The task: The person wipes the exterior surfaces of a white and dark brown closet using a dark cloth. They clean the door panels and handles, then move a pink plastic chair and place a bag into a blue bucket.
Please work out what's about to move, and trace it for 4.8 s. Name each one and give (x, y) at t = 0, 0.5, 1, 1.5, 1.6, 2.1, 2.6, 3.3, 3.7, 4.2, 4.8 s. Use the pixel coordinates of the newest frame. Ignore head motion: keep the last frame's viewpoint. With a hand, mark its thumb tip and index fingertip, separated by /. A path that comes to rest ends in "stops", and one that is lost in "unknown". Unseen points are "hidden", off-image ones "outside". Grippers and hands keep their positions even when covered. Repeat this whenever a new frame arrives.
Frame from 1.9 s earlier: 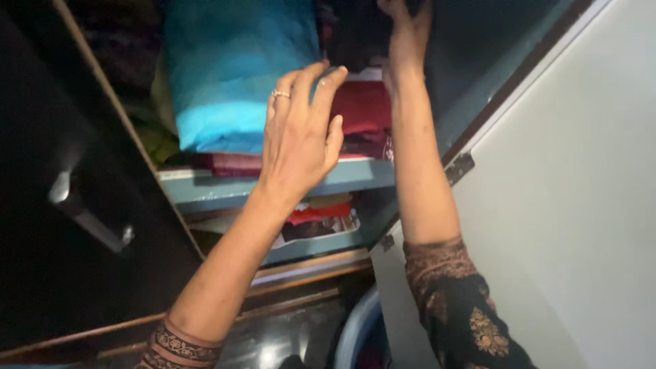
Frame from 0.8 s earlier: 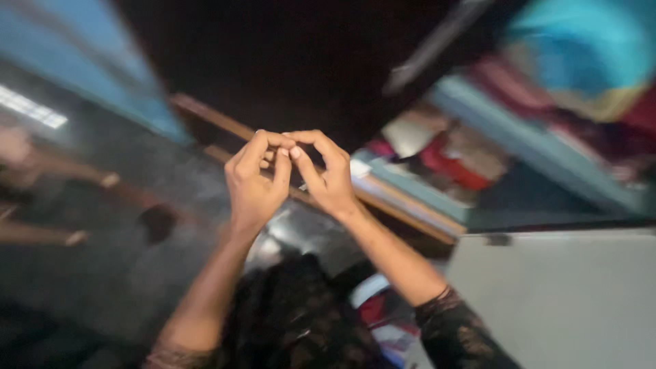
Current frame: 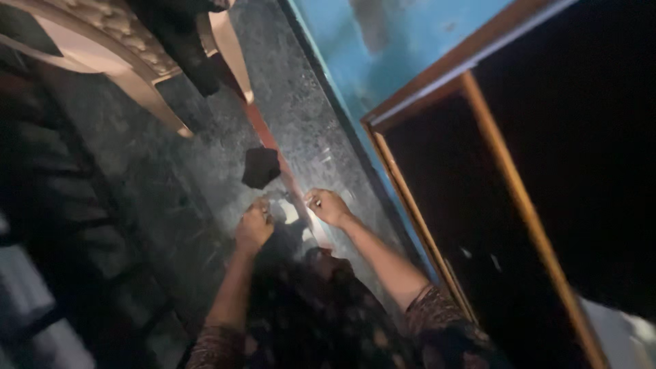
small dark brown folded cloth: (260, 167) (285, 176) (292, 131) (393, 177) (442, 188) outside outside outside outside hidden hidden
left hand: (269, 217)/(263, 204) (284, 203)/(286, 198) (290, 148)/(283, 147) (371, 197)/(369, 136) (406, 214)/(418, 139) (653, 330)/(623, 271) outside outside outside unknown
right hand: (311, 206)/(307, 200) (314, 184)/(311, 180) (307, 161)/(312, 152) (400, 193)/(399, 173) (452, 215)/(462, 177) outside outside outside outside unknown

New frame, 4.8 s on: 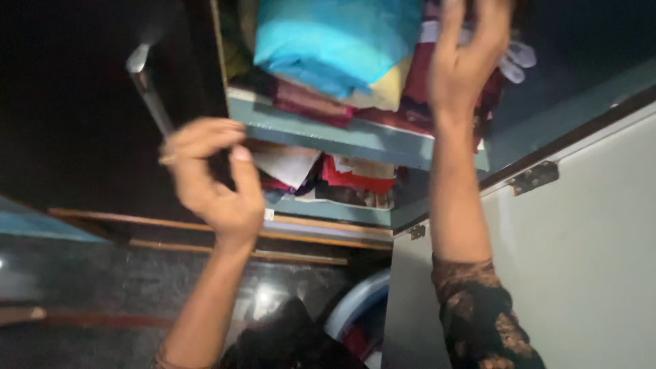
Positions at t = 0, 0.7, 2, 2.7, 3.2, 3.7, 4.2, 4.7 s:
small dark brown folded cloth: (442, 5) outside hidden hidden hidden hidden hidden hidden
large black cloth: outside outside outside outside outside outside (91, 106) outside
dark brown closet door with white inner face and metal handle: (92, 123) outside outside outside outside outside outside outside
left hand: (249, 146)/(237, 130) (102, 111)/(118, 120) outside outside outside outside outside outside

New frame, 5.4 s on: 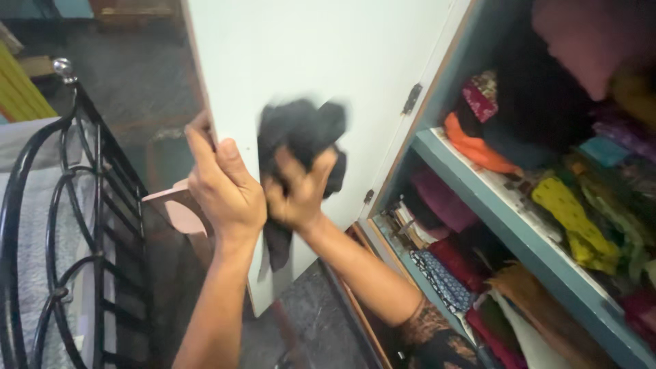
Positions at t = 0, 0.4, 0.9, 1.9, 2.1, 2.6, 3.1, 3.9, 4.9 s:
large black cloth: (299, 154) (429, 59) (318, 98) (423, 33) (447, 19) (289, 134) (396, 162) (368, 199) (344, 266)
dark brown closet door with white inner face and metal handle: (313, 103) (295, 110) (294, 113) (275, 98) (270, 104) (305, 114) (302, 124) (306, 163) (318, 182)
left hand: (226, 139)/(215, 118) (195, 138)/(193, 116) (180, 124)/(188, 108) (165, 138)/(171, 121) (155, 137)/(161, 118) (195, 123)/(202, 105) (193, 178)/(215, 157) (200, 206)/(220, 180) (250, 192)/(258, 194)
right hand: (274, 167)/(291, 137) (441, 15)/outside (304, 115)/(305, 84) unknown

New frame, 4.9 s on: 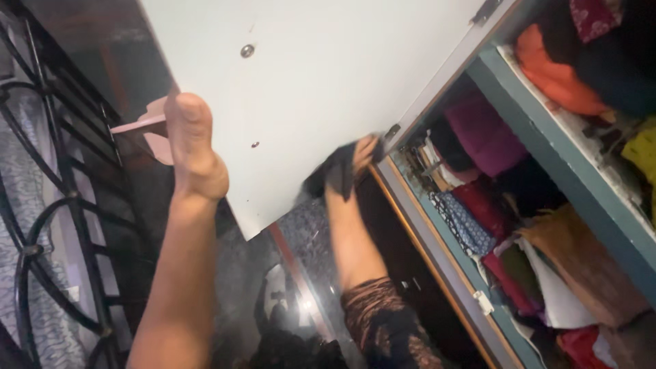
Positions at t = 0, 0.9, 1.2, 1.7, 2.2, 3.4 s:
large black cloth: (340, 169) (349, 139) (557, 194) outside outside outside
dark brown closet door with white inner face and metal handle: (302, 72) (359, 56) (517, 107) (576, 95) outside hidden
left hand: (190, 103)/(212, 101) (323, 124)/(294, 54) (436, 179)/(436, 160) outside/(646, 202) outside outside
right hand: (355, 140)/(374, 130) (349, 133)/(369, 110) (566, 187)/(627, 162) outside outside outside

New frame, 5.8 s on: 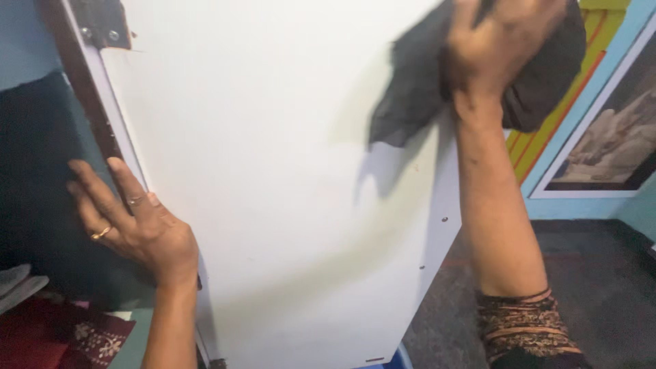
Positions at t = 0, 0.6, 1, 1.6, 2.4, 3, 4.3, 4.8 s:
large black cloth: (482, 67) (307, 227) (282, 194) (481, 182) (292, 296) (446, 212) (405, 262) (406, 352)
left hand: (145, 195)/(118, 166) (149, 230)/(131, 198) (201, 276)/(181, 249) (200, 293)/(184, 267) (216, 305)/(196, 281) (207, 322)/(184, 306) (220, 332)/(208, 317) (227, 329)/(213, 315)
right hand: outside (273, 243)/(272, 235) (246, 215)/(240, 196) (446, 182)/(467, 154) (270, 308)/(265, 305) (393, 242)/(398, 227) (384, 288)/(394, 272) (398, 364)/(378, 365)

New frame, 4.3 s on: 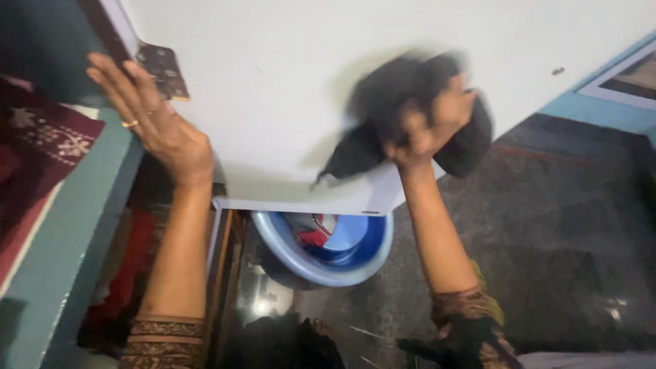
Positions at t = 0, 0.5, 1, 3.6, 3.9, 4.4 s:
large black cloth: (415, 113) (357, 193) outside (483, 40) outside outside
left hand: (156, 103)/(136, 74) (167, 103)/(146, 75) (114, 99)/(76, 56) outside outside outside
right hand: (377, 132)/(396, 120) (344, 200)/(326, 194) outside (451, 48)/(445, 37) outside outside

